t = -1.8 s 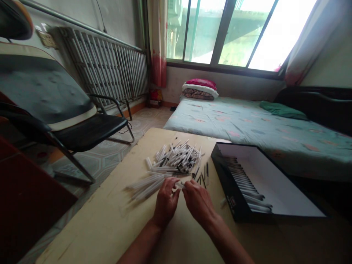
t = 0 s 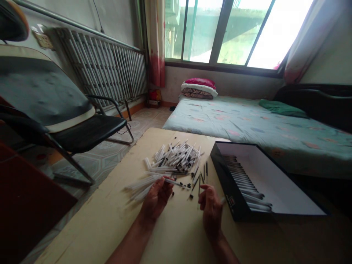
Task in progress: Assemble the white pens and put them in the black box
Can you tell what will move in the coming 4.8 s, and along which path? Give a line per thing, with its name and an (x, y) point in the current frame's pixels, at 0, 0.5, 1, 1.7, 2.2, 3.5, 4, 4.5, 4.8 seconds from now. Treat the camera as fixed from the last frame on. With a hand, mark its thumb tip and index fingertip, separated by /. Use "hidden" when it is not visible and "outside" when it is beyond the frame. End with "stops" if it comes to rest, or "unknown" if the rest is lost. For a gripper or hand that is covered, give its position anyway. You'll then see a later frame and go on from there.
left hand: (165, 179)/(167, 178) (162, 179)/(164, 177) (167, 179)/(168, 179) (174, 182)/(174, 182) (175, 183)/(175, 183) stops
right hand: (209, 190)/(201, 189) (200, 194)/(197, 195) (193, 195)/(191, 195) (190, 194)/(189, 191) (190, 194)/(189, 191) (191, 194)/(188, 203) (192, 193)/(188, 201) (190, 194)/(188, 194) (190, 194)/(187, 200)

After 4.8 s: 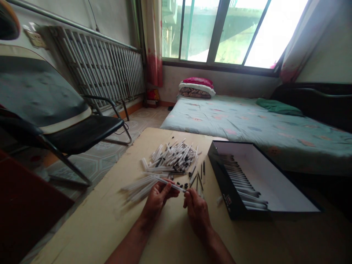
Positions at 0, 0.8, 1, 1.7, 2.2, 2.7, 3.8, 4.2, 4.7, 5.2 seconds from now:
white pen: (171, 184) (172, 188) (196, 181) (193, 183) (210, 182) (208, 182) (174, 191) stops
left hand: (173, 184)/(173, 184) (179, 191)/(180, 189) (168, 183)/(169, 180) (170, 189)/(172, 188) (183, 195)/(187, 191) (193, 181)/(193, 179) (164, 179)/(166, 182) (166, 181)/(167, 183) (167, 181)/(168, 182) (168, 181)/(169, 183)
right hand: (187, 194)/(184, 200) (183, 198)/(180, 187) (195, 191)/(192, 186) (196, 194)/(191, 193) (210, 189)/(205, 187) (208, 189)/(203, 187) (182, 203)/(179, 204) (183, 204)/(180, 205) (179, 202)/(177, 206) (177, 199)/(174, 211)

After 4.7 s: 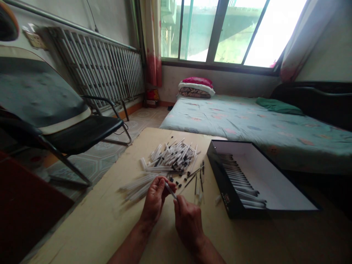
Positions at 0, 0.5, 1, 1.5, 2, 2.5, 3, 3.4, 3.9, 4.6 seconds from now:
white pen: (172, 192) (172, 193) (191, 179) (252, 194) hidden hidden hidden hidden hidden hidden
white pen: hidden hidden hidden hidden hidden hidden (196, 163) (170, 178) (162, 182) (161, 181)
left hand: (165, 180)/(166, 181) (166, 180)/(168, 182) (160, 179)/(162, 176) (163, 178)/(164, 177) (163, 179)/(164, 177) (156, 179)/(157, 178) (159, 180)/(161, 180) (174, 186)/(176, 185) (163, 178)/(164, 181) (163, 180)/(162, 181)
right hand: (177, 202)/(175, 205) (175, 198)/(172, 210) (198, 188)/(190, 190) (264, 197)/(261, 199) (247, 178)/(245, 180) (196, 170)/(194, 166) (195, 168)/(197, 167) (174, 193)/(174, 194) (188, 186)/(185, 188) (195, 180)/(196, 177)

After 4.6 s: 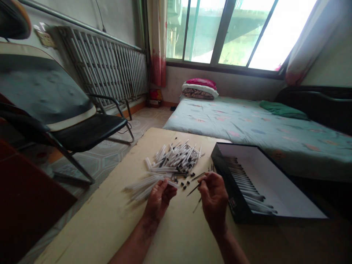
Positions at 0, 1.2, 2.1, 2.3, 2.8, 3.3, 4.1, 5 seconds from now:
white pen: (167, 182) (166, 181) (167, 181) (168, 181) (171, 182) (172, 183) stops
left hand: (169, 181)/(168, 181) (166, 182)/(166, 180) (171, 182)/(170, 182) (171, 181)/(170, 182) (173, 182)/(172, 181) (175, 183)/(173, 181) (176, 184)/(174, 183) (177, 185)/(175, 184)
right hand: (203, 183)/(204, 180) (197, 190)/(194, 187) (199, 189)/(193, 188) (193, 183)/(188, 185) (191, 191)/(191, 188) (189, 193)/(188, 190) (189, 194)/(187, 195) (192, 194)/(189, 204)

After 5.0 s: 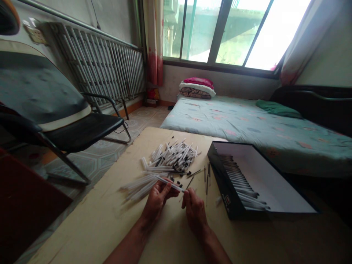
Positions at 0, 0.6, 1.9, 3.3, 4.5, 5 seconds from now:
white pen: (169, 183) (170, 183) (210, 175) (171, 191) (173, 191) (236, 165)
left hand: (172, 184)/(171, 183) (171, 183)/(170, 183) (186, 200)/(188, 200) (161, 178)/(162, 175) (168, 181)/(168, 180) (165, 179)/(164, 173)
right hand: (187, 193)/(184, 203) (185, 193)/(183, 193) (208, 186)/(204, 183) (178, 203)/(176, 206) (177, 196)/(174, 208) (239, 181)/(233, 174)

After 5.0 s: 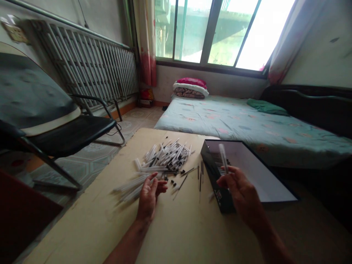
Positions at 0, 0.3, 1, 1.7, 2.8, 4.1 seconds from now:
white pen: (224, 161) (240, 183) hidden hidden hidden hidden
thin ink refill: (188, 172) (188, 172) (188, 172) (186, 175) (186, 179) (170, 191)
left hand: (158, 179)/(157, 174) (160, 179)/(158, 174) (159, 180)/(158, 176) (157, 180)/(158, 178) (153, 170)/(156, 168) (151, 175)/(149, 174)
right hand: (227, 176)/(222, 171) (255, 186)/(253, 187) (234, 172)/(233, 175) (194, 173)/(190, 175) (188, 186)/(185, 184) (177, 199)/(172, 196)

